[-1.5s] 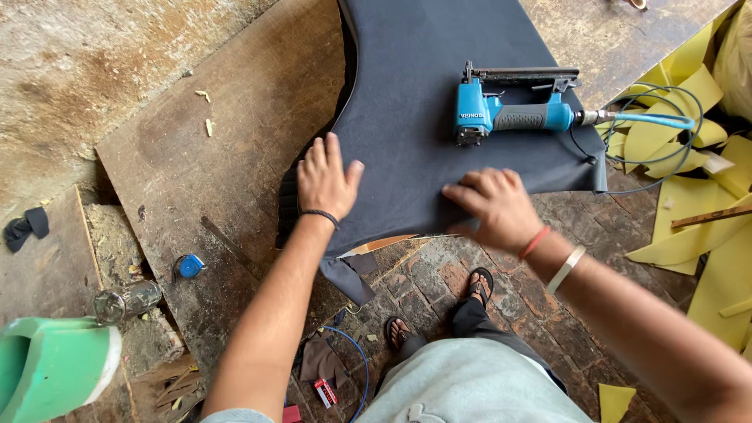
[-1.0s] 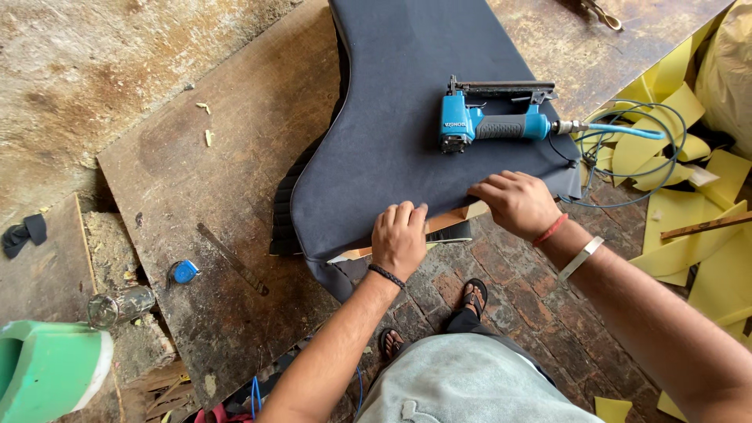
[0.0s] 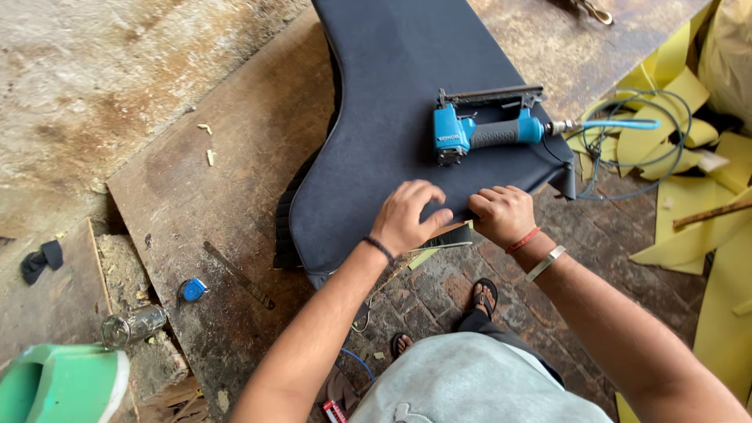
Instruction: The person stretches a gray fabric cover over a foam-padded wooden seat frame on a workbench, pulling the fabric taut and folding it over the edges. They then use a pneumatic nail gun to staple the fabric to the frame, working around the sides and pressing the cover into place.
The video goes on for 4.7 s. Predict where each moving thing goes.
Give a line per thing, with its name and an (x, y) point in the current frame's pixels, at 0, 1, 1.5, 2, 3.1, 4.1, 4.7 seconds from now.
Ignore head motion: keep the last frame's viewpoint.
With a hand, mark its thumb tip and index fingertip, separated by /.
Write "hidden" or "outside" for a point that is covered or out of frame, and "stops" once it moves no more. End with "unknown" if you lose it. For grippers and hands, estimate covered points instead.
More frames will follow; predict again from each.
wooden seat frame with gray fabric cover: (399, 123) (401, 137) (422, 135) (426, 140) (429, 107) (424, 104) (420, 161)
blue pneumatic nail gun: (482, 126) (484, 129) (563, 238) (498, 254) (609, 180) (559, 238) (436, 279)
left hand: (446, 213)/(438, 201) (471, 217)/(479, 172) (470, 222)/(479, 176) (459, 219)/(477, 177) (548, 184)/(544, 175) (569, 162)/(556, 153) (385, 239)/(398, 206)
right hand: (474, 214)/(481, 212) (471, 163)/(474, 102) (530, 247)/(546, 226) (484, 267)/(491, 263) (571, 181)/(588, 180) (537, 247)/(538, 234) (422, 293)/(427, 282)

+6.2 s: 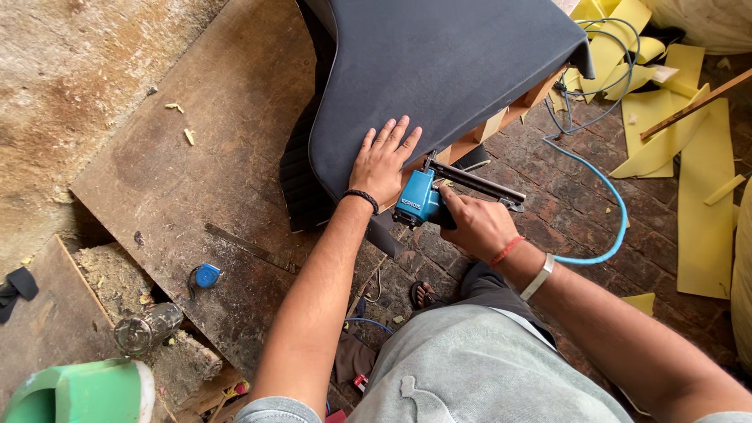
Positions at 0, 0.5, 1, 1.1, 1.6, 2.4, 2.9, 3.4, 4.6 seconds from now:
wooden seat frame with gray fabric cover: (423, 65) (424, 70) (423, 92) (424, 95) (422, 80) (423, 58) (422, 54) (422, 44) (419, 36)
blue pneumatic nail gun: (441, 197) (446, 196) (420, 210) (419, 214) (502, 178) (499, 164) (501, 170) (519, 152) (555, 131)
left hand: (397, 160)/(419, 127) (383, 157)/(404, 135) (370, 151)/(388, 138) (370, 151)/(387, 139) (398, 147)/(395, 123) (451, 109)/(437, 75) (456, 106)/(441, 74) (458, 107)/(443, 73) (512, 65)/(509, 33)
right hand: (444, 230)/(442, 185) (449, 226)/(450, 186) (425, 215)/(402, 214) (421, 215)/(400, 216) (507, 180)/(476, 176) (510, 186)/(506, 152) (506, 188)/(499, 149) (522, 173)/(525, 154) (561, 155)/(549, 110)

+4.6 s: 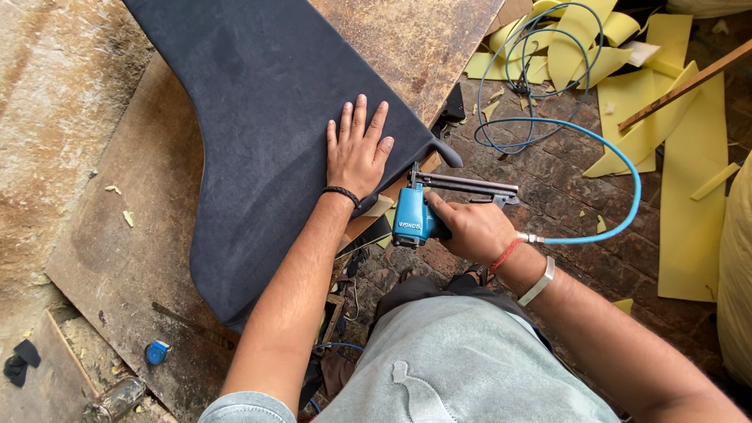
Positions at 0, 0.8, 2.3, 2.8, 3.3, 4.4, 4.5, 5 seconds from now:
wooden seat frame with gray fabric cover: (282, 129) (279, 115) (300, 120) (294, 124) (272, 105) (232, 73) (234, 81) (220, 74)
blue pneumatic nail gun: (435, 211) (494, 189) (463, 126) (456, 125) (471, 88) outside outside outside
left hand: (390, 138)/(384, 103) (433, 155)/(431, 143) (387, 137)/(358, 99) (369, 136)/(345, 103) (391, 115)/(355, 90) (303, 24)/outside (298, 30)/(253, 5) (286, 43)/(251, 57)
right hand: (444, 236)/(426, 192) (483, 199)/(488, 199) (463, 128)/(447, 140) (456, 125)/(444, 137) (461, 93)/(463, 101) outside outside outside

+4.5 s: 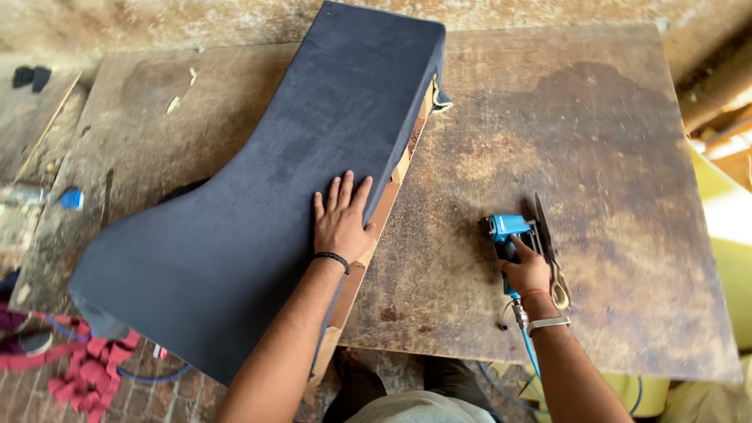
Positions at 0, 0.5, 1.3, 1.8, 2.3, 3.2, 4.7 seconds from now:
wooden seat frame with gray fabric cover: (282, 206) (283, 189) (266, 197) (245, 166) (238, 152) (181, 214) (204, 204)
blue pneumatic nail gun: (513, 243) (529, 230) stops
black quilted foam-backed cover: (184, 189) (184, 189) (184, 189) (184, 189) (184, 189) (184, 189) (363, 244)
left hand: (371, 223)/(366, 176) (347, 227)/(320, 199) (137, 270)/(144, 278) (36, 241)/(53, 242) (116, 255)/(65, 277) (156, 205)/(104, 202) (258, 267)/(234, 235)
right hand: (496, 261)/(512, 232) (416, 201)/(412, 194) (270, 252)/(275, 207) (301, 270)/(304, 227) (442, 47)/(463, 11) (340, 215)/(348, 206) (367, 296)/(373, 234)

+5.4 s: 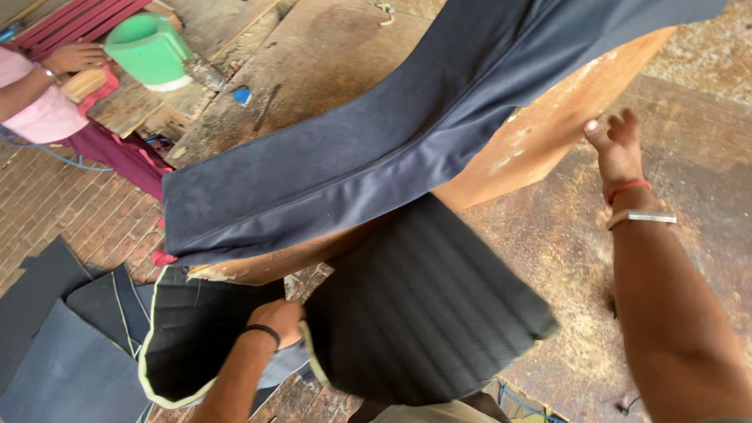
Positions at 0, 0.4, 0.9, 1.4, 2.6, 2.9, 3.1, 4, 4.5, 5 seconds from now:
wooden seat frame with gray fabric cover: (423, 147) (439, 147) (433, 189) (436, 185) (403, 202) (428, 169) (422, 175) (414, 207) (407, 210) (393, 212)
blue pneumatic nail gun: (668, 339) (668, 339) (668, 339) (668, 339) (668, 339) (648, 321) (634, 330) (430, 287) (430, 271) (413, 274)
black quilted foam-backed cover: (376, 311) (242, 351) (209, 292) stops
left hand: (291, 327)/(292, 323) (216, 365)/(233, 349) (370, 245)/(374, 234) (379, 226)/(381, 205) (349, 244)/(369, 234) (351, 203)/(358, 205) (366, 226)/(384, 220) (412, 274)/(432, 269) (374, 237)/(385, 233) (374, 262)/(390, 260)
right hand: (579, 120)/(614, 95) (580, 157)/(618, 141) (469, 277)/(492, 260) (416, 211)/(409, 202) (592, 330)/(629, 326) (606, 328)/(680, 320) (595, 337)/(644, 333) (431, 304)/(440, 317) (428, 287)/(438, 295) (417, 292)/(423, 300)

